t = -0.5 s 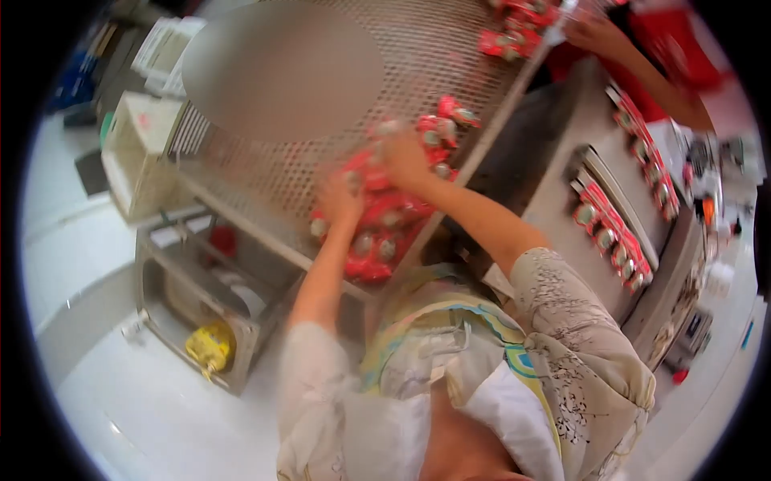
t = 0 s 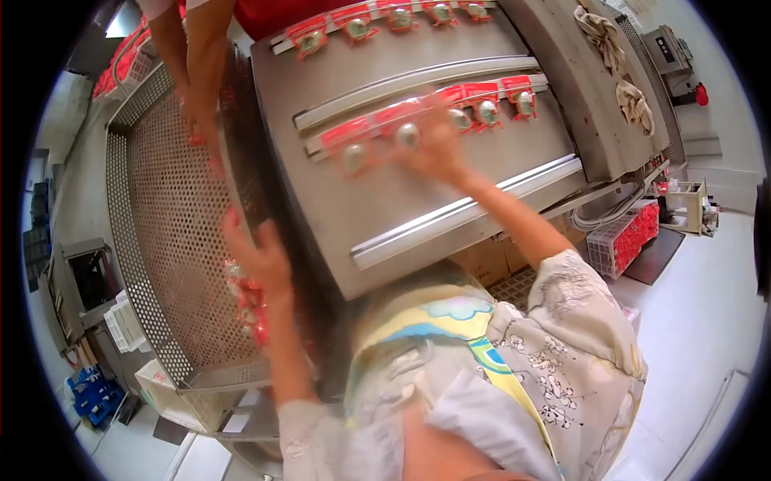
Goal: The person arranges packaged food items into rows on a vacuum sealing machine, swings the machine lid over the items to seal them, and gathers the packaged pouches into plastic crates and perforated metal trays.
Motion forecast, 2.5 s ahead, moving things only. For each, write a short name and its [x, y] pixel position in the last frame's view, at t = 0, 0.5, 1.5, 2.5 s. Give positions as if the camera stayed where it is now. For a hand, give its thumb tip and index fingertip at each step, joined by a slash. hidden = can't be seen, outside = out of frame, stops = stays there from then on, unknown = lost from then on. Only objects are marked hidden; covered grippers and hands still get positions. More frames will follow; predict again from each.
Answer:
bunch of red egg pouches: [431, 121] [455, 113] [455, 143] [239, 343]
left hand: [267, 222]/[229, 216] [433, 143]/[410, 112] [428, 126]/[447, 130] [230, 339]/[225, 347]
right hand: [395, 151]/[403, 114] [472, 120]/[498, 98] [470, 142]/[461, 130] [265, 370]/[249, 360]

